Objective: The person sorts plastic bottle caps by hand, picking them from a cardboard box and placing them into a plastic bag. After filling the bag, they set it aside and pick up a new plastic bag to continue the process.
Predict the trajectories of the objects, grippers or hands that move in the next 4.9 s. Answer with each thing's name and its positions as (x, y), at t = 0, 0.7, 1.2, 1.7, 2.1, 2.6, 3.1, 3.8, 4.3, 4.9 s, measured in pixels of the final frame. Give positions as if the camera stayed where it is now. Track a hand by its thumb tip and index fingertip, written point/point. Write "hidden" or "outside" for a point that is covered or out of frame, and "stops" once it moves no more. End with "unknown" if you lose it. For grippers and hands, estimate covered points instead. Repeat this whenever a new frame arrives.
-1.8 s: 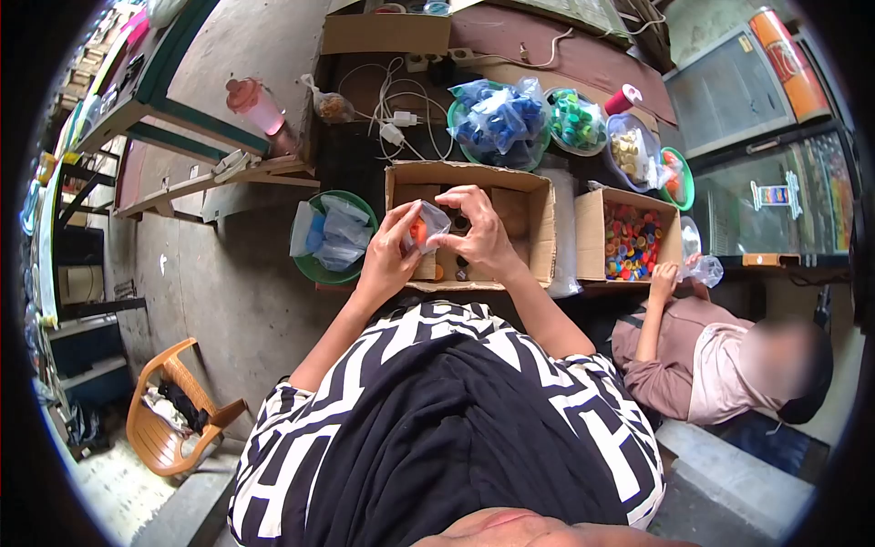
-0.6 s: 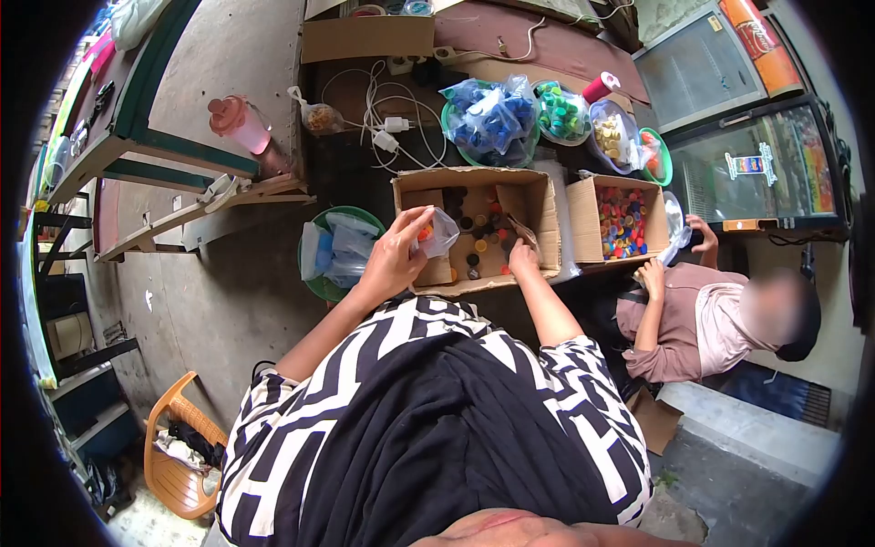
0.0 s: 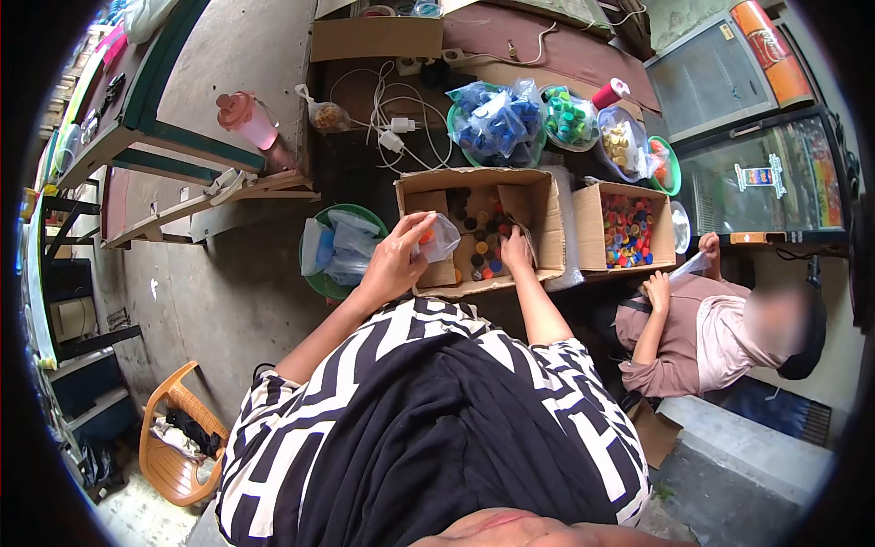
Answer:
clear plastic bag: (437, 238) (452, 243) (460, 244) (462, 243) (458, 246) (458, 249) (457, 242) (434, 233) (445, 236) (481, 227)
red-orange bottle cap: hidden hidden hidden hidden hidden (494, 277) (494, 277) (488, 252) (482, 228) hidden
left hand: (417, 252)/(437, 211) (432, 258)/(452, 216) (448, 255)/(465, 215) (450, 260)/(458, 218) (445, 267)/(452, 221) (443, 266)/(454, 222) (439, 255)/(458, 215) (413, 241)/(434, 204) (429, 244)/(445, 209) (482, 235)/(475, 179)
right hand: (501, 234)/(513, 225) (493, 236)/(501, 220) (473, 251)/(483, 229) (504, 244)/(503, 243) (492, 246)/(492, 248) (498, 247)/(498, 247) (496, 222)/(499, 220) (493, 263)/(493, 262) (484, 223)/(487, 222) (493, 230)/(494, 221)

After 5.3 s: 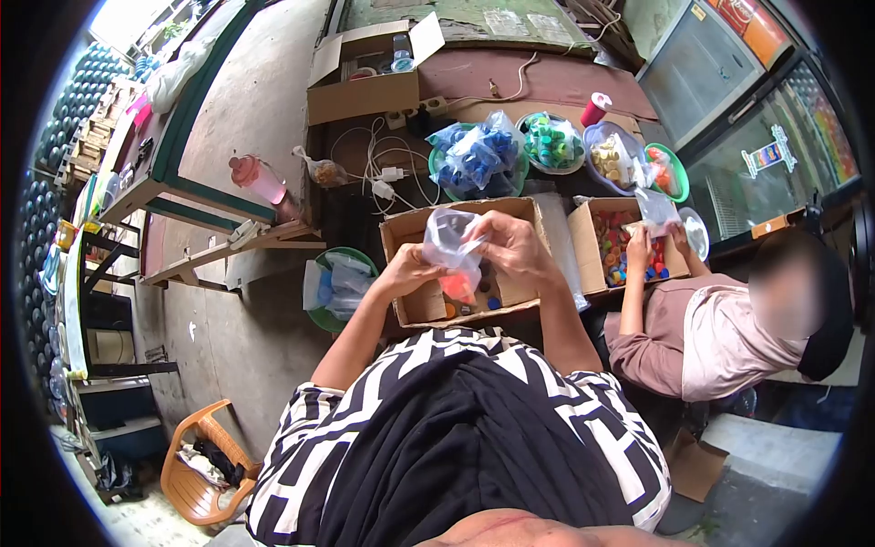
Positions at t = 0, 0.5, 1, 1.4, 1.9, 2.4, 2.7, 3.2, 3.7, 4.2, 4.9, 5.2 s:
clear plastic bag: (454, 253) (469, 268) (448, 247) (442, 285) (434, 310) (436, 314) (438, 317) (444, 315) (445, 311) (448, 308) (329, 300) (343, 318)
left hand: (450, 272)/(451, 259) (463, 273)/(454, 265) (441, 261)/(435, 258) (432, 288)/(430, 281) (415, 312)/(399, 283) (425, 325)/(418, 315) (428, 318)/(419, 318) (435, 318)/(431, 307) (429, 295)/(426, 292) (440, 304)/(434, 291) (315, 302)/(309, 299) (334, 319)/(332, 315)
right hand: (473, 248)/(472, 240) (470, 257)/(490, 227) (482, 204)/(494, 168) (453, 282)/(453, 289) (444, 333)/(440, 320) (447, 308)/(449, 306) (447, 311)/(453, 299) (449, 311)/(451, 307) (445, 314)/(448, 296) (443, 294)/(447, 293) (477, 281)/(475, 278) (483, 291)/(483, 285)

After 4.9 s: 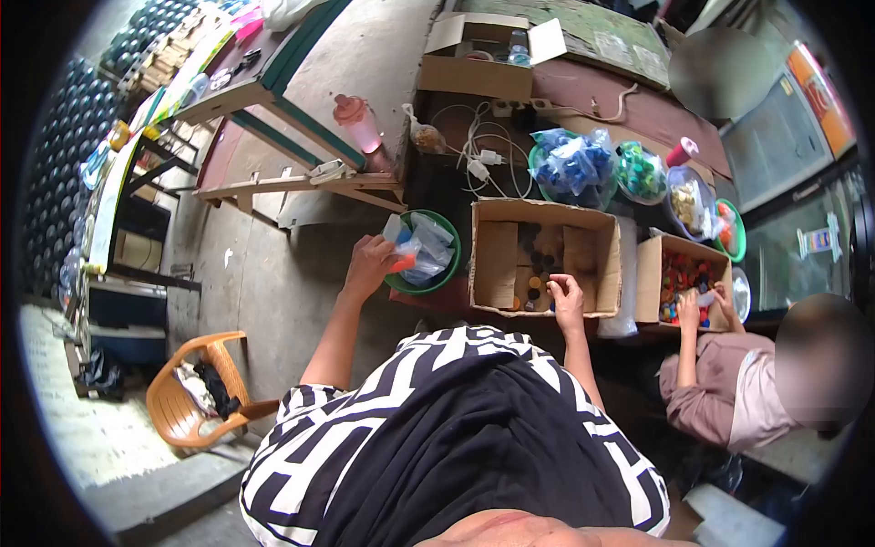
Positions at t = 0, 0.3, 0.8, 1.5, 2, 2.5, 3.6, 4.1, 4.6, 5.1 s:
clear plastic bag: (401, 257) (406, 280) (408, 269) (393, 266) (404, 271) stops
left hand: (396, 253)/(390, 248) (404, 276)/(403, 271) (416, 265)/(414, 258) (449, 276)/(453, 265) (504, 306)/(516, 295) (504, 302)/(509, 297) (503, 306)/(503, 301) (504, 308)/(502, 303) (504, 305)/(507, 299) (509, 296)/(505, 287)
right hand: (552, 277)/(551, 274) (558, 287)/(558, 282) (589, 379)/(592, 375) (511, 281)/(523, 277) (513, 287)/(509, 272) (564, 271)/(582, 254) (562, 249)/(561, 232) (556, 256)/(557, 228) (547, 254)/(549, 240) (568, 287)/(573, 278)

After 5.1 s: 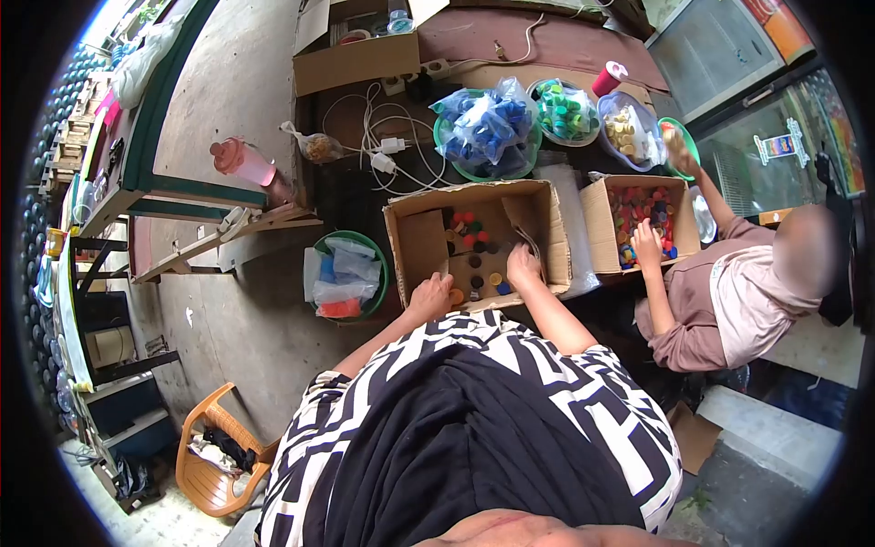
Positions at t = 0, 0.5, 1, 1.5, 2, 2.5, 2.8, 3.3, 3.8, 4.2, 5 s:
clear plastic bag: hidden hidden hidden hidden hidden hidden (567, 234) (579, 251) (469, 333) (441, 376) (479, 361)
left hand: (453, 291)/(446, 282) (437, 279)/(428, 272) (427, 275)/(421, 273) (425, 282)/(425, 274) (433, 275)/(434, 269) (431, 277)/(425, 267) (435, 281)/(430, 274) (487, 290)/(491, 276) (435, 331)/(432, 326) (438, 392)/(433, 371) (414, 368)/(413, 363)
right hand: (515, 257)/(518, 246) (492, 283)/(498, 265) (445, 295)/(447, 289) (442, 242)/(432, 214) (463, 242)/(462, 229) (568, 255)/(567, 243) (571, 254)/(570, 251) (580, 235)/(578, 239) (462, 350)/(455, 325) (445, 380)/(447, 375) (544, 342)/(536, 336)

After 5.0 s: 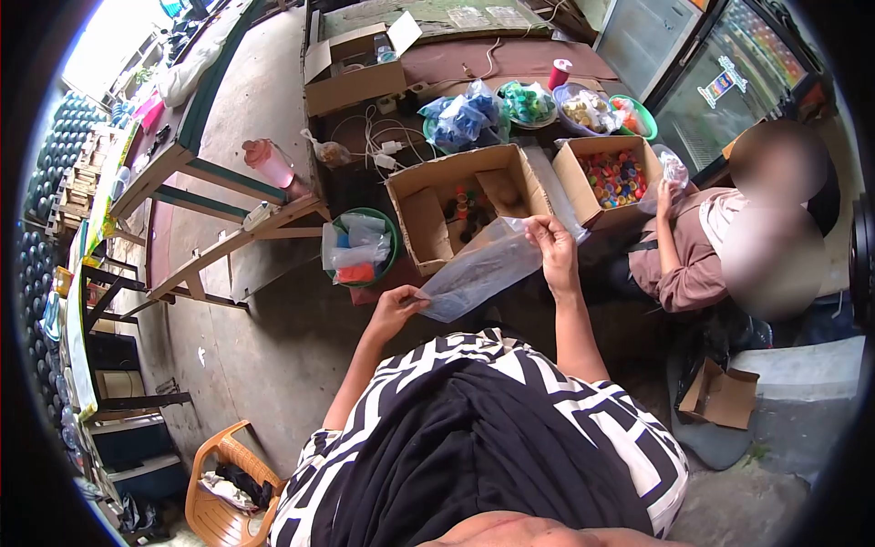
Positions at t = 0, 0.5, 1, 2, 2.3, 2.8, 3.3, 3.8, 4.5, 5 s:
clear plastic bag: (485, 268) (534, 225) (528, 201) (479, 178) (478, 162) (418, 136) (421, 162) (446, 196) (432, 175) (436, 174)
red bottle cap: hidden hidden hidden hidden hidden hidden (460, 205) (448, 183) hidden hidden
left hand: (427, 299)/(426, 296) (469, 240)/(458, 229) (540, 221)/(523, 208) (465, 169)/(459, 161) (450, 147)/(450, 143) (392, 129)/(390, 120) (400, 155)/(407, 142) (442, 162)/(445, 156) (420, 175)/(430, 155) (420, 170)/(432, 153)
right hand: (533, 217)/(526, 219) (589, 192)/(594, 198) (535, 200)/(536, 204) (490, 177)/(492, 171) (492, 154)/(493, 145) (467, 193)/(465, 192) (462, 205)/(463, 203) (451, 183)/(448, 173) (466, 199)/(465, 201) (464, 195)/(456, 189)

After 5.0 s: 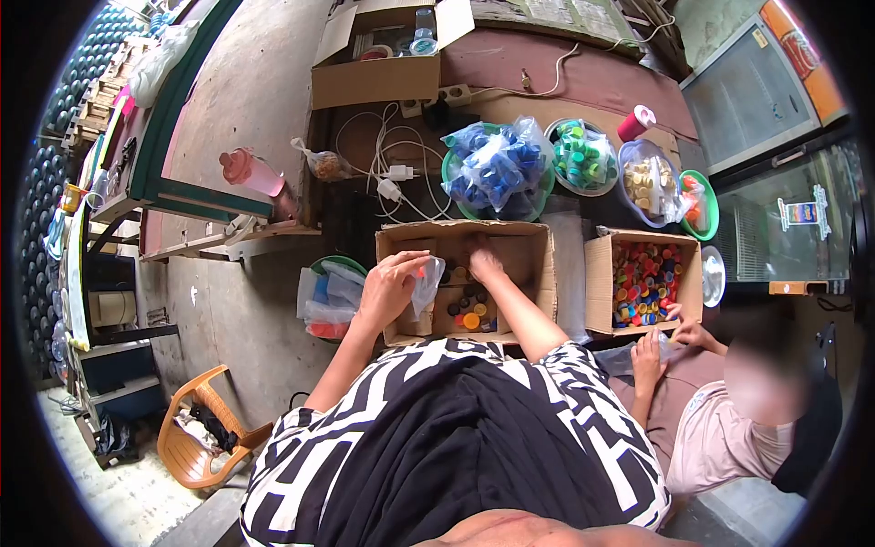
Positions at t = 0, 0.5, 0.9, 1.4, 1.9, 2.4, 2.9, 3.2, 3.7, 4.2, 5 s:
clear plastic bag: (425, 283) (429, 291) (425, 297) (391, 279) (399, 280) (395, 291) (400, 293) (387, 287) (385, 286) (390, 286) (404, 297)
red bottle cap: hidden (475, 263) (417, 284) hidden hidden hidden hidden hidden hidden hidden hidden
red bottle cap: hidden hidden hidden hidden hidden (479, 267) (394, 283) hidden hidden hidden hidden
left hand: (407, 273)/(427, 253) (415, 277)/(434, 261) (411, 274)/(427, 259) (368, 272)/(392, 251) (380, 272)/(401, 256) (377, 281)/(395, 265) (388, 277)/(404, 259) (365, 279)/(384, 259) (365, 279)/(382, 258) (367, 281)/(387, 261) (383, 289)/(403, 272)
right hand: (472, 253)/(465, 242) (481, 263)/(475, 253) (439, 287)/(434, 269) (485, 272)/(487, 268) (481, 271)/(485, 270) (483, 269)/(482, 260) (429, 271)/(434, 254) (466, 265)/(467, 259) (466, 261)/(465, 257) (480, 255)/(479, 252) (464, 265)/(462, 264)

